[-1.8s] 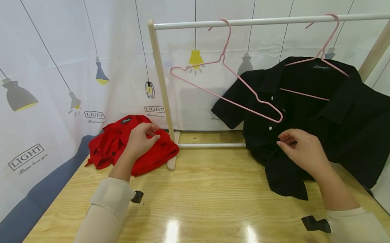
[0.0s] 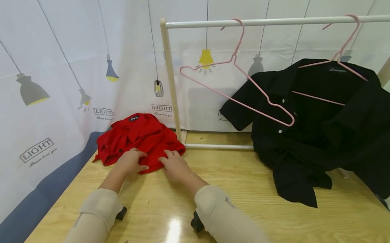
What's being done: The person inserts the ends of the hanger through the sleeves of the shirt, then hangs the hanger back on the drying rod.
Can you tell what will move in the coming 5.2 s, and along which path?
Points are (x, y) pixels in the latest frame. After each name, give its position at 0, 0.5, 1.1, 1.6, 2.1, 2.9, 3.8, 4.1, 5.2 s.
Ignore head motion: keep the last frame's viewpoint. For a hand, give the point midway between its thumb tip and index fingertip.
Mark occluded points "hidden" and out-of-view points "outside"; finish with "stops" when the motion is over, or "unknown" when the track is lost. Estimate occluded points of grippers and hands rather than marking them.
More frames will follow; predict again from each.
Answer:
red shirt: (140, 140) (138, 143) (141, 152) (147, 159) (153, 166) (155, 167) (155, 167) (155, 168) (159, 168)
left hand: (151, 160) (148, 168) (146, 178) (152, 188) (159, 193) (148, 180) (118, 155) (122, 156) (126, 162)
right hand: (165, 162) (160, 171) (159, 182) (167, 193) (175, 200) (179, 182) (180, 148) (176, 149) (185, 152)

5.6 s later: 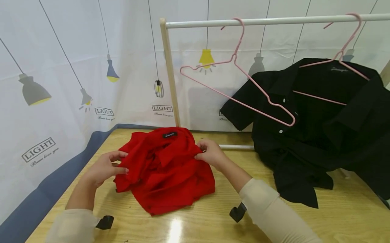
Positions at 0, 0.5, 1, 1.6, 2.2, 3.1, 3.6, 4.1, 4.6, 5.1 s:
red shirt: (167, 169) (180, 167) (198, 167) (220, 166) (237, 172) (236, 175) (234, 174) (234, 174) (231, 171) (231, 170)
left hand: (134, 161) (151, 160) (166, 158) (180, 155) (188, 156) (191, 157) (196, 154) (203, 146) (181, 130) (172, 127)
right hand: (196, 153) (216, 151) (236, 150) (263, 146) (281, 147) (264, 150) (255, 150) (256, 150) (263, 153) (270, 149)

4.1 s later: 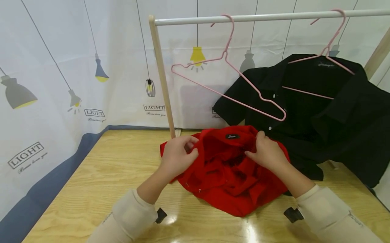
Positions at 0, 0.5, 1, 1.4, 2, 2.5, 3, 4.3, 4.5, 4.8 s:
left hand: (197, 144) (174, 129) (165, 126) (176, 136) (183, 151) (183, 155) stops
right hand: (250, 146) (256, 148) (263, 144) (289, 128) (277, 150) (277, 149) (285, 110) (249, 85) stops

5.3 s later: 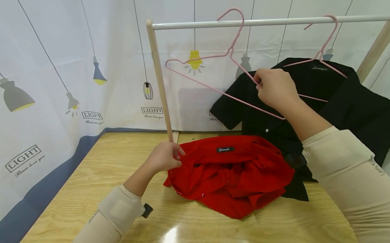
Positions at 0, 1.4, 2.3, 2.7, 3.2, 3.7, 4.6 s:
red shirt: (229, 175) (229, 175) (229, 174) (229, 175) (230, 174) (222, 171) (223, 175)
pink hanger: (229, 74) (253, 97) (255, 138) (250, 150) (235, 148) (222, 148) (211, 156)
left hand: (183, 158) (182, 158) (179, 148) (180, 145) (190, 148) (207, 158) (198, 145)
right hand: (254, 86) (280, 108) (291, 139) (286, 155) (269, 162) (251, 160) (243, 169)

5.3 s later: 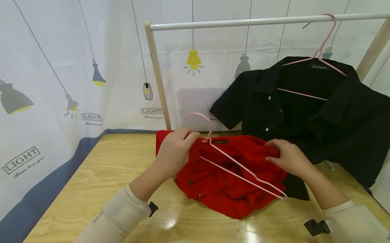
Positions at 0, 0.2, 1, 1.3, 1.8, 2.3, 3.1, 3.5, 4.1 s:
red shirt: (225, 174) (225, 173) (227, 165) (224, 167) (222, 168) (220, 167) (222, 166) (218, 165) (223, 164)
pink hanger: (210, 148) (208, 144) (208, 133) (211, 140) (209, 139) (208, 136) (204, 137) (194, 135) (189, 133)
left hand: (196, 137) (196, 133) (196, 126) (199, 130) (196, 127) (194, 128) (189, 134) (179, 134) (176, 130)
right hand: (263, 151) (266, 150) (282, 138) (279, 141) (272, 148) (251, 155) (227, 170) (271, 146) (307, 134)

